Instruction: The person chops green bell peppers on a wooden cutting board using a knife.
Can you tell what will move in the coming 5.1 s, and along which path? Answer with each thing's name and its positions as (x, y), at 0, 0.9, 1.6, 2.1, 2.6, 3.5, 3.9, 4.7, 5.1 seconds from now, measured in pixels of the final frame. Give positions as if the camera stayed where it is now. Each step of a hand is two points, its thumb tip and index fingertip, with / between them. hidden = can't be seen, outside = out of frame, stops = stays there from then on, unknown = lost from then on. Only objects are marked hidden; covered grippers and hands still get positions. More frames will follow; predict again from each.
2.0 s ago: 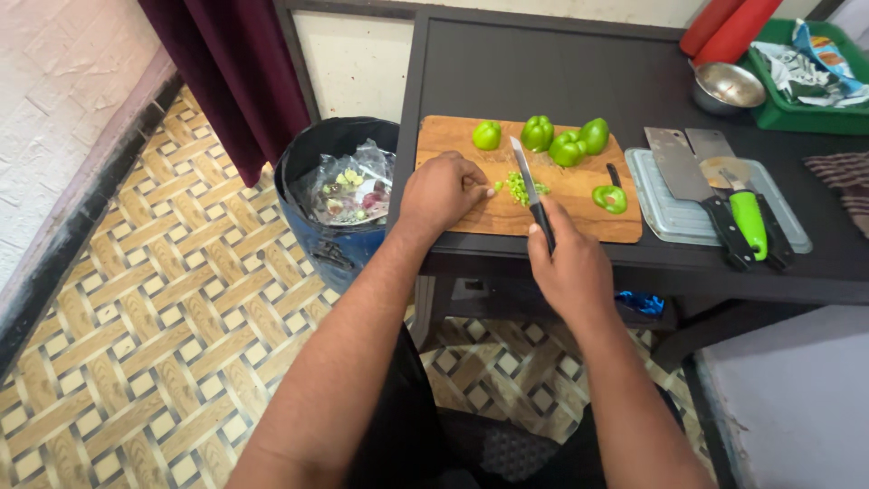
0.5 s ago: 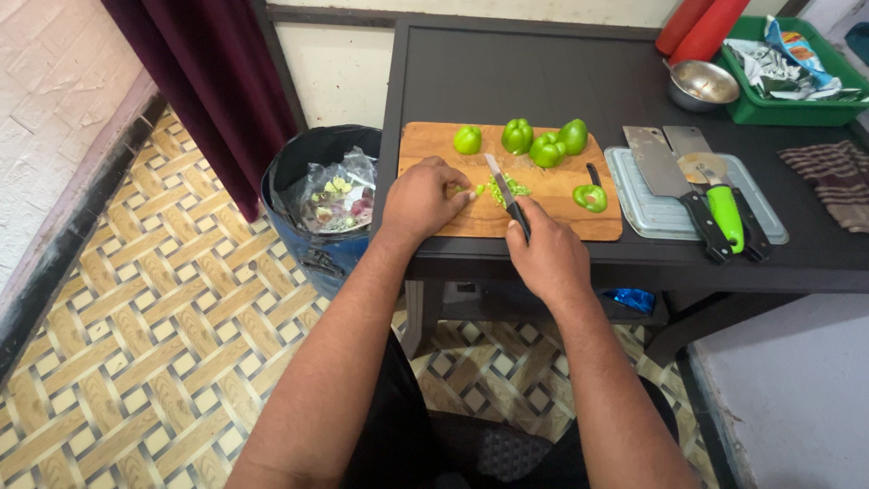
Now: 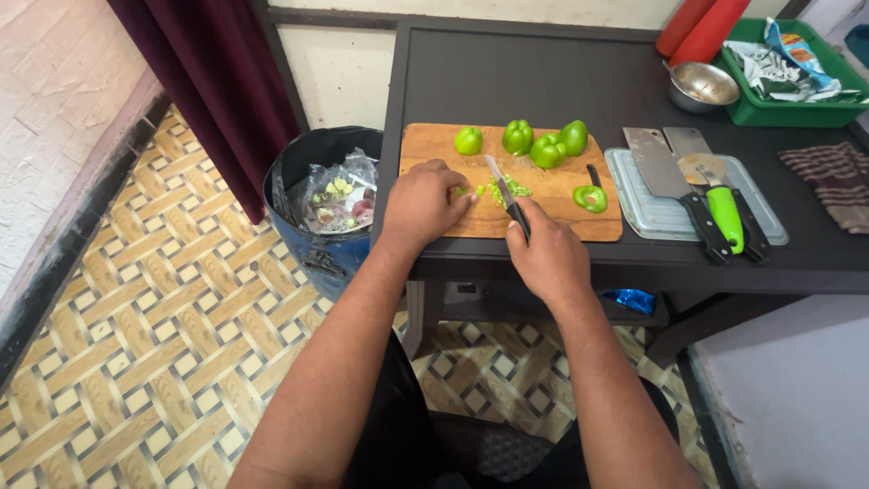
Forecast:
small black-handled knife: (508, 198) (507, 199) (507, 199) (506, 199) (506, 199) (519, 210) (501, 224) (497, 221) (499, 232)
right hand: (513, 225)/(520, 201) (514, 227)/(519, 204) (513, 228)/(520, 203) (512, 228)/(519, 204) (512, 228)/(520, 202) (522, 240)/(530, 210) (508, 256)/(514, 224) (503, 252)/(507, 215) (510, 278)/(512, 242)

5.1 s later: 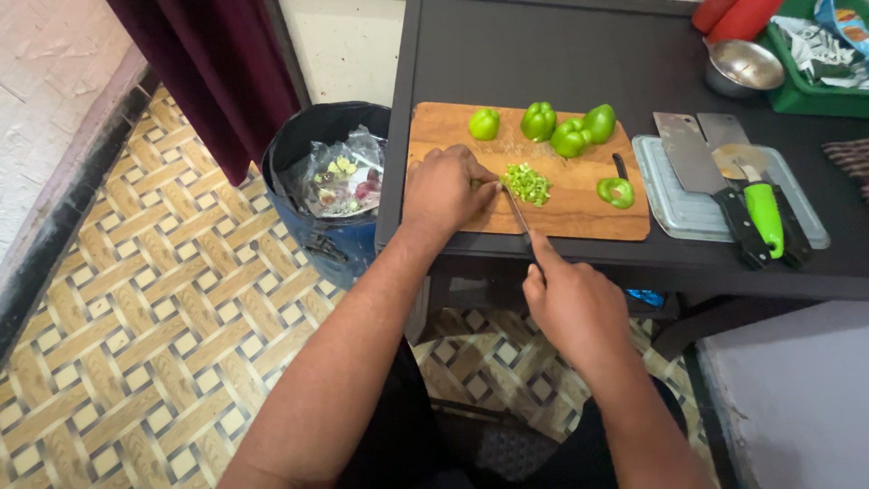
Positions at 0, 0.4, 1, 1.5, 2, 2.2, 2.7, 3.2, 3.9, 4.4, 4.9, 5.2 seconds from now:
small black-handled knife: (523, 223) (519, 214) (525, 223) (516, 222) (524, 217) (513, 213) (521, 227) (512, 217) (524, 221) (507, 206) (519, 225) (504, 220)
left hand: (497, 190)/(492, 182) (493, 186)/(496, 177) (492, 182)/(487, 179) (488, 186)/(485, 180) (487, 183)/(478, 177) (488, 184)/(483, 178) (484, 180)/(479, 177) (485, 184)/(478, 178) (480, 183)/(474, 179) (480, 182)/(478, 176) (481, 176)/(480, 173) (475, 150)/(476, 147)
right hand: (532, 273)/(536, 233) (525, 248)/(530, 212) (536, 267)/(541, 228) (527, 266)/(531, 227) (533, 258)/(539, 223) (520, 249)/(526, 215) (535, 270)/(537, 232) (522, 250)/(524, 216) (537, 266)/(542, 228) (515, 241)/(516, 206) (534, 270)/(534, 231) (514, 255)/(517, 220)

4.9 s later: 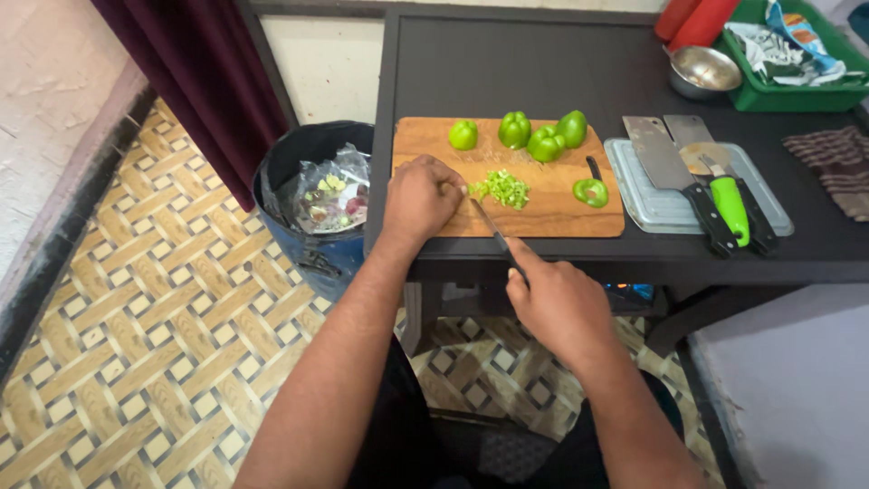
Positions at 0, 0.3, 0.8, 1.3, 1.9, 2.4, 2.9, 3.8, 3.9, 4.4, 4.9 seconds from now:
small black-handled knife: (496, 232) (482, 228) (516, 242) (536, 167) (536, 165) (536, 163) (535, 163) (534, 163) (534, 162) (534, 166) (544, 163)
left hand: (459, 188)/(457, 186) (451, 164)/(452, 161) (455, 170)/(457, 164) (475, 199)/(481, 181) (498, 206)/(478, 181) (480, 175)/(469, 168) (487, 186)/(477, 183) (475, 182)/(478, 177) (477, 181)/(479, 174) (476, 180)/(472, 172) (466, 158)/(461, 150)
right hand: (512, 274)/(511, 238) (493, 261)/(494, 228) (532, 274)/(527, 239) (540, 202)/(545, 167) (539, 199)/(545, 167) (541, 198)/(548, 167) (540, 197)/(549, 166) (540, 198)/(548, 167) (541, 198)/(548, 167) (540, 200)/(547, 167) (545, 199)/(556, 172)

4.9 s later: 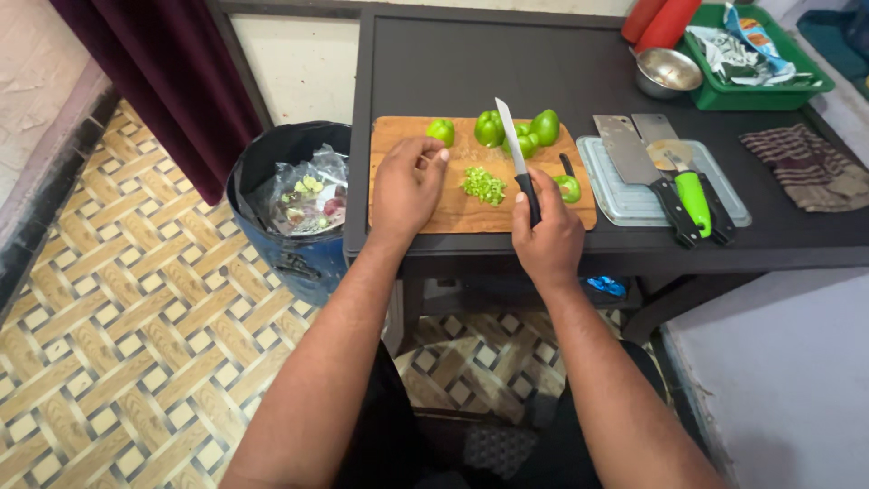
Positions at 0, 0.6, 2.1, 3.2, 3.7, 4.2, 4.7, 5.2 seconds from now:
small black-handled knife: (519, 160) (517, 159) (643, 157) (612, 155) (596, 152) (548, 150) (533, 156) (526, 161)
cut green bell pepper top: (566, 187) (566, 187) (566, 187) (570, 179) (446, 128) (420, 165) (430, 179) (422, 178)
left hand: (444, 156)/(439, 148) (520, 381)/(509, 368) (543, 217)/(552, 197) (568, 190)/(571, 179) (458, 136)/(451, 110) (432, 163)/(419, 147) (437, 169)/(425, 154) (439, 183)/(427, 161)
right hand: (521, 195)/(531, 169) (520, 195)/(530, 171) (616, 188)/(622, 170) (592, 185)/(597, 168) (580, 184)/(589, 168) (543, 188)/(557, 171) (531, 192)/(545, 175) (526, 194)/(538, 180)

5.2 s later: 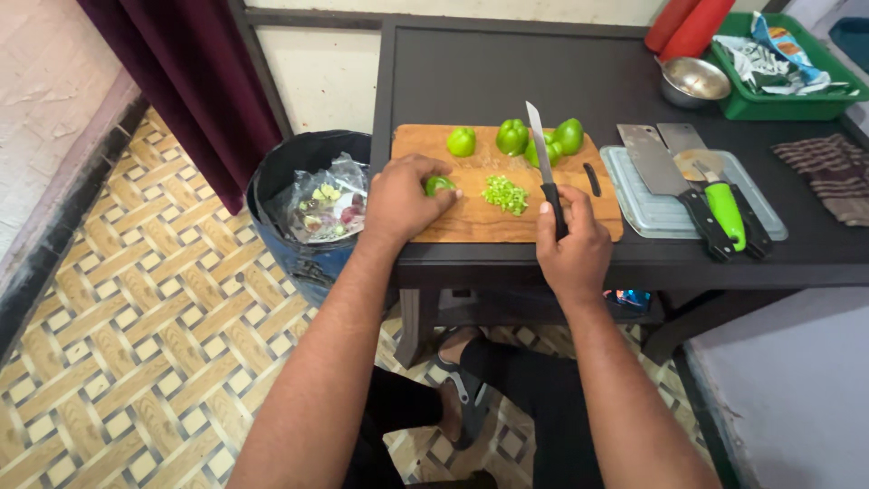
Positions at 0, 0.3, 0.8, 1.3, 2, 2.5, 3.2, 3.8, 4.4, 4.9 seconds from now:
small black-handled knife: (546, 171) (545, 170) (545, 172) (547, 171) (548, 171) (546, 171) (546, 169) (542, 173) (494, 231) (485, 226)
cut green bell pepper top: (439, 187) (440, 190) (446, 191) (449, 195) (454, 201) (452, 197) (452, 201) stops
left hand: (456, 193)/(444, 171) (447, 201)/(447, 177) (460, 204)/(445, 177) (456, 179)/(445, 176) (434, 179)/(435, 163) (457, 206)/(450, 183) (456, 212)/(452, 187) (448, 214)/(453, 192) (459, 217)/(464, 190) (463, 215)/(464, 194)
right hand: (546, 205)/(559, 190) (546, 206)/(559, 191) (547, 208)/(558, 194) (549, 208)/(559, 194) (549, 207)/(562, 194) (548, 206)/(559, 193) (547, 207)/(558, 192) (544, 206)/(555, 191) (499, 263)/(508, 234) (489, 256)/(498, 229)

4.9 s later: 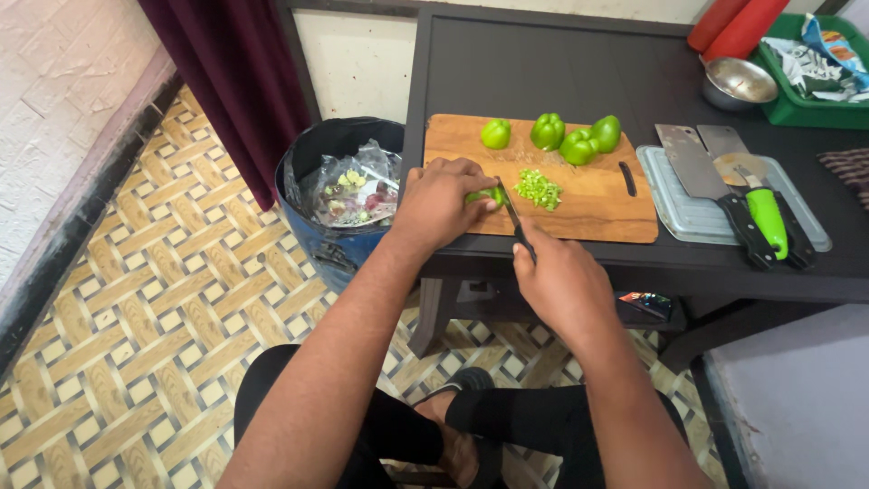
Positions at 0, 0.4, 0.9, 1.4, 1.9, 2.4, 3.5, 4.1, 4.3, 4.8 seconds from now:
small black-handled knife: (516, 220) (513, 221) (519, 218) (507, 210) (519, 214) (505, 204) (515, 237) (570, 244) (569, 245) (551, 248)
left hand: (493, 207)/(495, 186) (491, 208)/(491, 188) (495, 207)/(494, 188) (495, 208)/(494, 186) (497, 206)/(490, 187) (495, 207)/(489, 186) (493, 205)/(484, 184) (512, 190)/(534, 174) (526, 185)/(537, 190) (491, 198)/(514, 184)
right hand: (519, 250)/(528, 224) (518, 256)/(526, 230) (523, 252)/(536, 224) (509, 242)/(519, 227) (523, 254)/(536, 225) (506, 234)/(514, 212) (523, 278)/(529, 246) (571, 271)/(570, 233) (573, 275)/(576, 235) (555, 288)/(565, 253)

